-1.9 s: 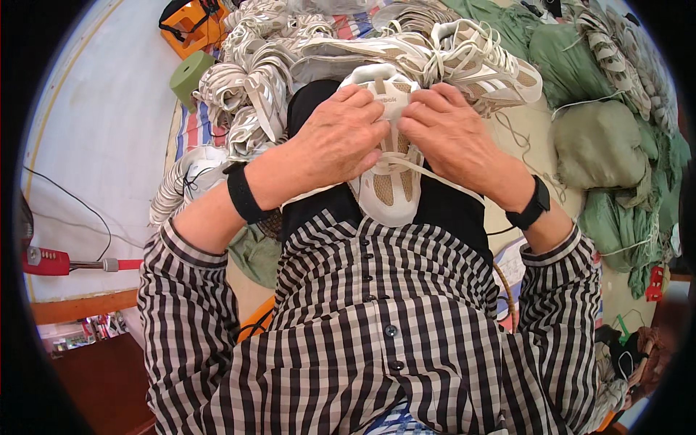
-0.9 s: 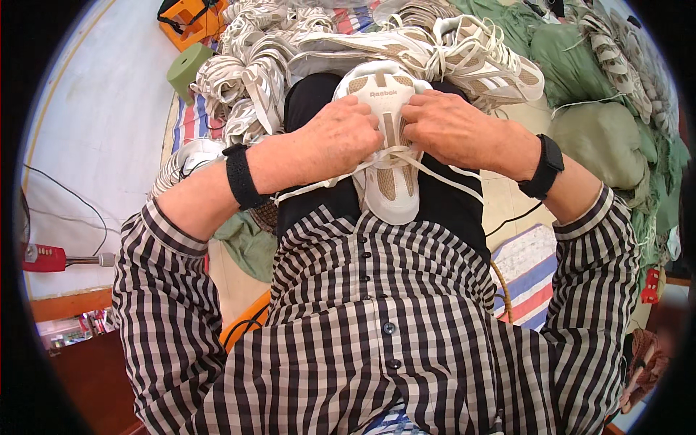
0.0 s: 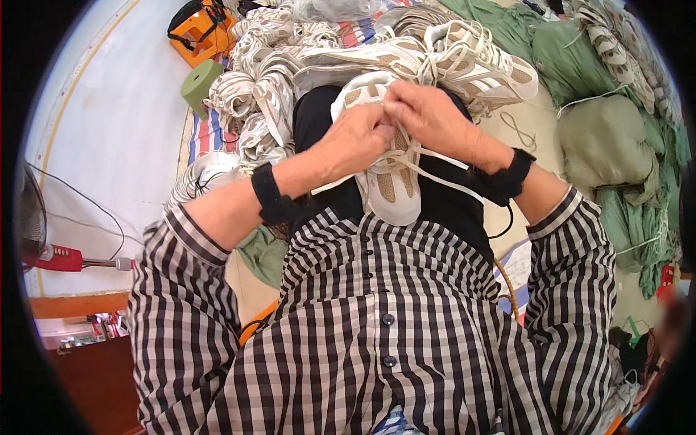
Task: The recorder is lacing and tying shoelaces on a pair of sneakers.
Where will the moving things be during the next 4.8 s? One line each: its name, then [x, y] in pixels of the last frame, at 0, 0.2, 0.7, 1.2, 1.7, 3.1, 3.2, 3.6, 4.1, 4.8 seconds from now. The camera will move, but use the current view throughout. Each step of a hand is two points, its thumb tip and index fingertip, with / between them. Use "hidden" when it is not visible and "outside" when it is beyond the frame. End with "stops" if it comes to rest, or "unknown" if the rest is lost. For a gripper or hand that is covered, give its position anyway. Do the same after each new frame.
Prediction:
left hand: [387, 137]/[385, 140] [437, 243]/[433, 238] [512, 364]/[513, 354] [480, 11]/[466, 13] [356, 160]/[355, 157] [343, 146]/[343, 140] [347, 153]/[347, 150] [349, 150]/[346, 147] [191, 162]/[188, 162] [359, 184]/[357, 170]
right hand: [391, 106]/[395, 106] [368, 89]/[377, 104] [263, 107]/[264, 99] [449, 194]/[448, 183] [512, 149]/[509, 162] [522, 157]/[509, 155] [522, 163]/[511, 159] [519, 164]/[506, 160] [422, 160]/[426, 158] [416, 158]/[414, 144]

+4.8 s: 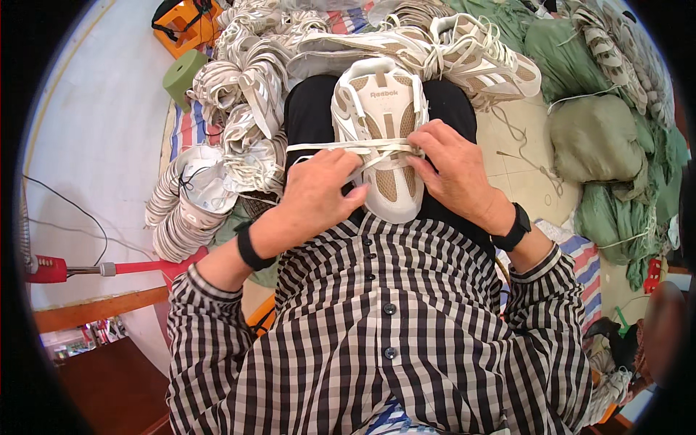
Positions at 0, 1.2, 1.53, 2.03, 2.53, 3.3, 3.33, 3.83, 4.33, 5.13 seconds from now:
left hand: [356, 182]/[353, 167] [366, 160]/[378, 149] [361, 153]/[375, 138] [369, 155]/[375, 143] [372, 173]/[382, 154] [336, 146]/[341, 129] [334, 146]/[340, 130] [333, 158]/[332, 155] [308, 156]/[309, 161] [278, 132]/[276, 138]
right hand: [417, 155]/[417, 140] [594, 112]/[594, 114] [588, 97]/[589, 98] [467, 164]/[466, 157] [426, 156]/[415, 143] [440, 168]/[428, 156] [440, 166]/[428, 154] [429, 139]/[435, 144] [425, 159]/[434, 161] [424, 141]/[423, 131]

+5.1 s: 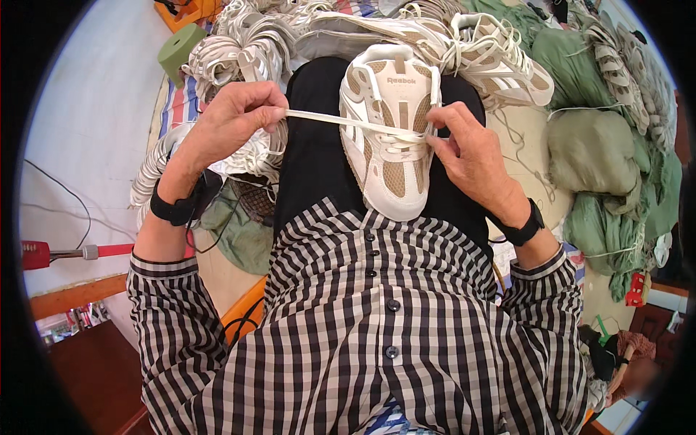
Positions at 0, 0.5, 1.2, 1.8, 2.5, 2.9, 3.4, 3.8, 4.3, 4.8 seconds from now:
flat white shoelace: [398, 137] [400, 135] [384, 147] [384, 149] [384, 143] [382, 143] [394, 136] [394, 137] [387, 141] [398, 136]
left hand: [283, 112]/[279, 119] [301, 114]/[305, 115] [291, 136]/[289, 137] [300, 149]/[298, 152] [281, 144]/[277, 149] [273, 141]/[267, 145] [294, 133]/[300, 113] [290, 139]/[296, 119] [269, 145]/[278, 124] [274, 126]/[284, 133]
right hand: [436, 137]/[437, 127] [429, 137]/[431, 131] [422, 163]/[416, 148] [414, 166]/[420, 156] [424, 142]/[423, 127] [432, 142]/[430, 133] [465, 110]/[465, 104] [471, 106]/[469, 100] [507, 116]/[503, 105] [462, 154]/[458, 131]

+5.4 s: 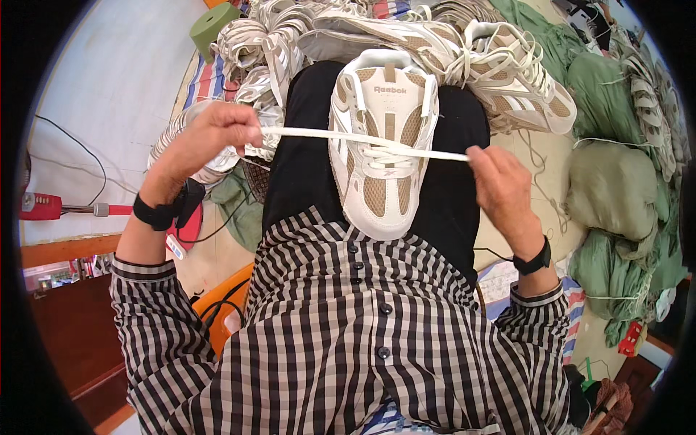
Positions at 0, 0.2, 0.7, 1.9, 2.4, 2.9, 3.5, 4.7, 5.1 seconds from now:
left hand: [260, 130]/[260, 140] [265, 144]/[267, 151] [242, 132]/[244, 134] [158, 147]/[157, 149] [116, 205]/[119, 207] [123, 223]/[124, 224] [125, 227]/[124, 226] [348, 140]/[353, 131] [357, 137]/[360, 131]
right hand: [477, 165]/[472, 155] [502, 147]/[499, 137] [543, 147]/[542, 144] [610, 248]/[611, 242] [615, 267]/[614, 263] [505, 170]/[504, 163] [437, 142]/[441, 143] [435, 140]/[438, 136] [432, 140]/[438, 136]

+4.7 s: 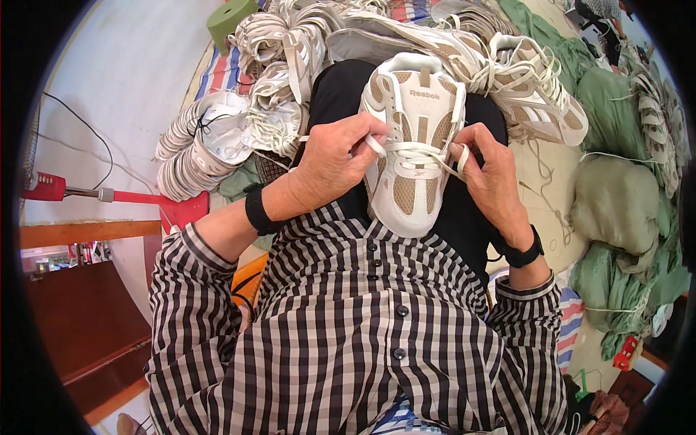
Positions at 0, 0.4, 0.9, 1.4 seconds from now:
left hand: [377, 141]/[383, 133] [387, 139]/[390, 133] [393, 138]/[410, 129] [392, 127]/[414, 109]
right hand: [459, 147]/[463, 143] [457, 147]/[462, 144] [461, 148]/[461, 143] [475, 131]/[470, 120]

